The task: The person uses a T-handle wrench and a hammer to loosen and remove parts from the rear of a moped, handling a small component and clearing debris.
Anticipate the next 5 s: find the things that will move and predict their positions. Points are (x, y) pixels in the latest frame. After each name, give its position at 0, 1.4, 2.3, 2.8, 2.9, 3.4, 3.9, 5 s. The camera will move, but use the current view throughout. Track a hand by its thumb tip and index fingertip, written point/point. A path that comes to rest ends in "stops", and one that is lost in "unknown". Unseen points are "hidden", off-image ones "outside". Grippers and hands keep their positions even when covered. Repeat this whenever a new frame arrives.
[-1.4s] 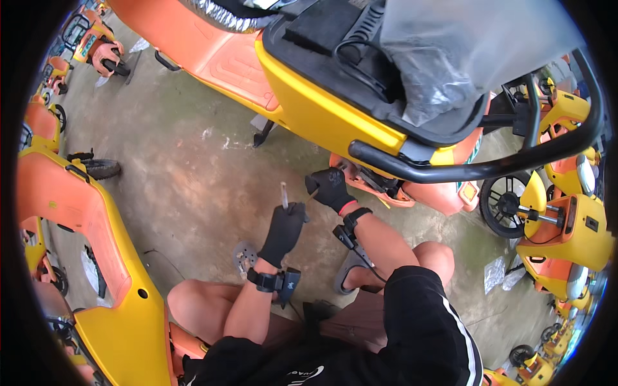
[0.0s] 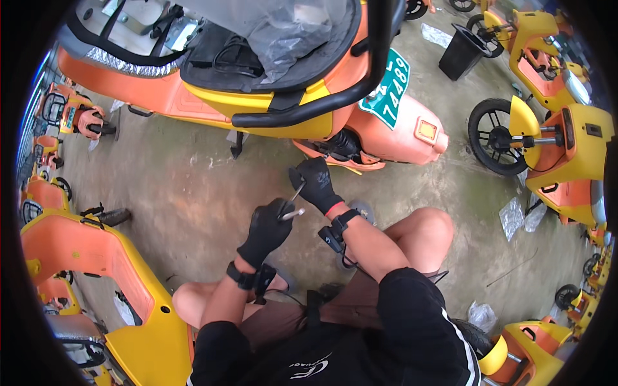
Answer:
metal T-handle wrench: (294, 198) (306, 191) (335, 157) (329, 202) (319, 200) (286, 203) (311, 213) (332, 220)
left hand: (293, 211)/(291, 212) (312, 204)/(305, 206) (337, 168)/(327, 167) (332, 226)/(327, 225) (323, 223)/(320, 222) (300, 221)/(300, 221) (294, 160)/(295, 159) (307, 133)/(313, 128)
right hand: (293, 171)/(304, 179) (317, 182)/(317, 170) (325, 152)/(323, 154) (325, 183)/(324, 185) (324, 182)/(322, 189) (305, 204)/(294, 204) (316, 218)/(327, 221) (358, 225)/(355, 227)

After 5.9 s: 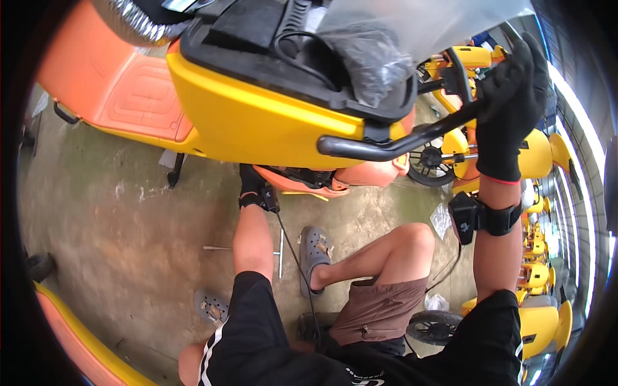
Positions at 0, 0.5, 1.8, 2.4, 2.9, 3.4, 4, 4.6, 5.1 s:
yellow plastic trim strip: (311, 194) (311, 194) (311, 194) (311, 198) (317, 199) stops
left hand: (250, 150)/(258, 144) (251, 158)/(258, 150) (289, 191)/(291, 193) (294, 189)/(300, 192) (301, 189)/(298, 190) (315, 194)/(309, 190) (322, 208)/(321, 209) (235, 334)/(225, 328) (323, 193)/(323, 201)
right hand: (526, 60)/(519, 37) (508, 77)/(511, 70) (490, 67)/(492, 75) (403, 220)/(408, 222) (378, 267)/(381, 267) (358, 280)/(361, 279) (353, 274)/(356, 272) (366, 256)/(368, 254) (411, 187)/(415, 184)

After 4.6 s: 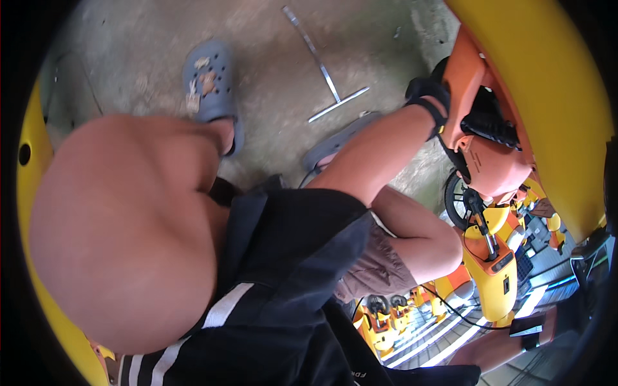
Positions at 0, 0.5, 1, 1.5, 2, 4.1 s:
left hand: (276, 172)/(250, 128) (443, 113)/(431, 114) (458, 66)/(453, 45) (440, 62)/(436, 56) (433, 66)/(431, 62) (448, 42)/(445, 17)
right hand: (447, 220)/(450, 221) (547, 249)/(549, 252) unknown

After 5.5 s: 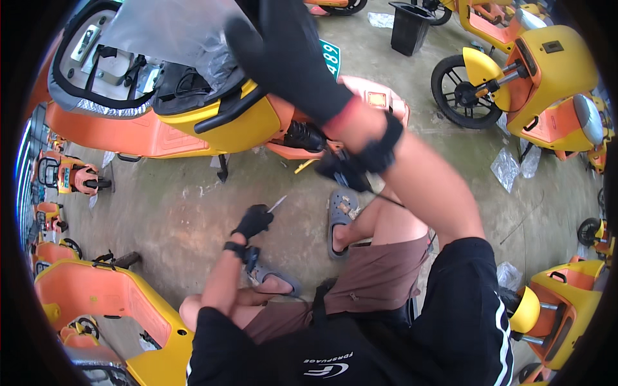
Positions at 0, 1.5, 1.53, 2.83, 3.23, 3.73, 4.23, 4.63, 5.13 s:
metal T-handle wrench: (267, 211) (326, 153) (326, 152) (310, 166) (305, 163) (294, 159) (290, 154) (304, 164) (275, 152)
left hand: (263, 222)/(261, 223) (281, 147)/(279, 146) (282, 149)/(281, 147) (285, 160)/(281, 151) (287, 162)/(287, 156) (289, 158)/(285, 149) (291, 156)/(285, 146) (293, 160)/(286, 151) (198, 180)/(214, 177)
right hand: (215, 30)/outside (345, 153)/(339, 150) (342, 151)/(337, 148) (317, 177)/(318, 176) (311, 172)/(310, 170) (296, 169)/(298, 167) (288, 170)/(292, 168) (298, 180)/(295, 172) (275, 160)/(282, 154)

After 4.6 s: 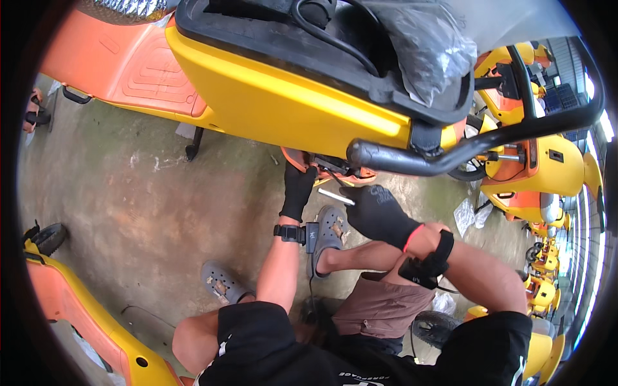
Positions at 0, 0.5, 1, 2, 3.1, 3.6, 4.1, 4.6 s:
metal T-handle wrench: (340, 183) (318, 162) (313, 187) (315, 201) (297, 208) (320, 195) (322, 190) (308, 195)
left hand: (315, 168)/(307, 153) (259, 200)/(272, 193) (449, 140)/(476, 109) (433, 139)/(457, 119) (286, 235)/(276, 241) (325, 217)/(313, 221) (317, 206)/(294, 214) (317, 210)/(301, 209)
right hand: (354, 213)/(347, 199) (329, 178)/(332, 170) (311, 197)/(313, 201) (308, 215)/(305, 217) (287, 238)/(289, 232) (307, 224)/(309, 212) (312, 223)/(316, 204) (336, 220)/(332, 216)

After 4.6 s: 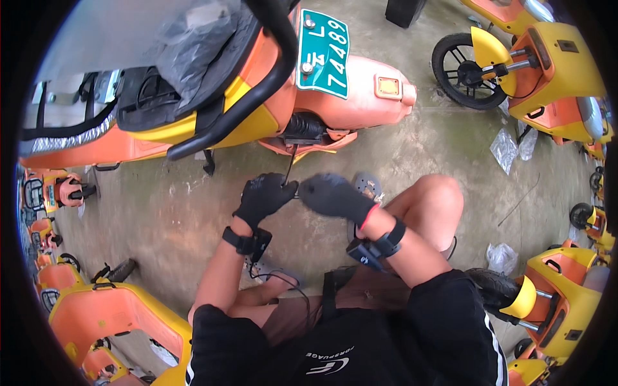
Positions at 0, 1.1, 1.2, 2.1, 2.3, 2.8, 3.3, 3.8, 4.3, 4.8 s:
metal T-handle wrench: (288, 174) (305, 188) (307, 186) (319, 179) (322, 179) (298, 172) (290, 182) (269, 164) (283, 176) (292, 169)
left hand: (298, 185)/(286, 187) (313, 189)/(307, 190) (314, 188)/(308, 190) (326, 186)/(322, 182) (330, 185)/(324, 178) (308, 174)/(311, 174) (292, 175)/(292, 180) (273, 166)/(273, 161) (286, 185)/(284, 173) (296, 173)/(298, 173)

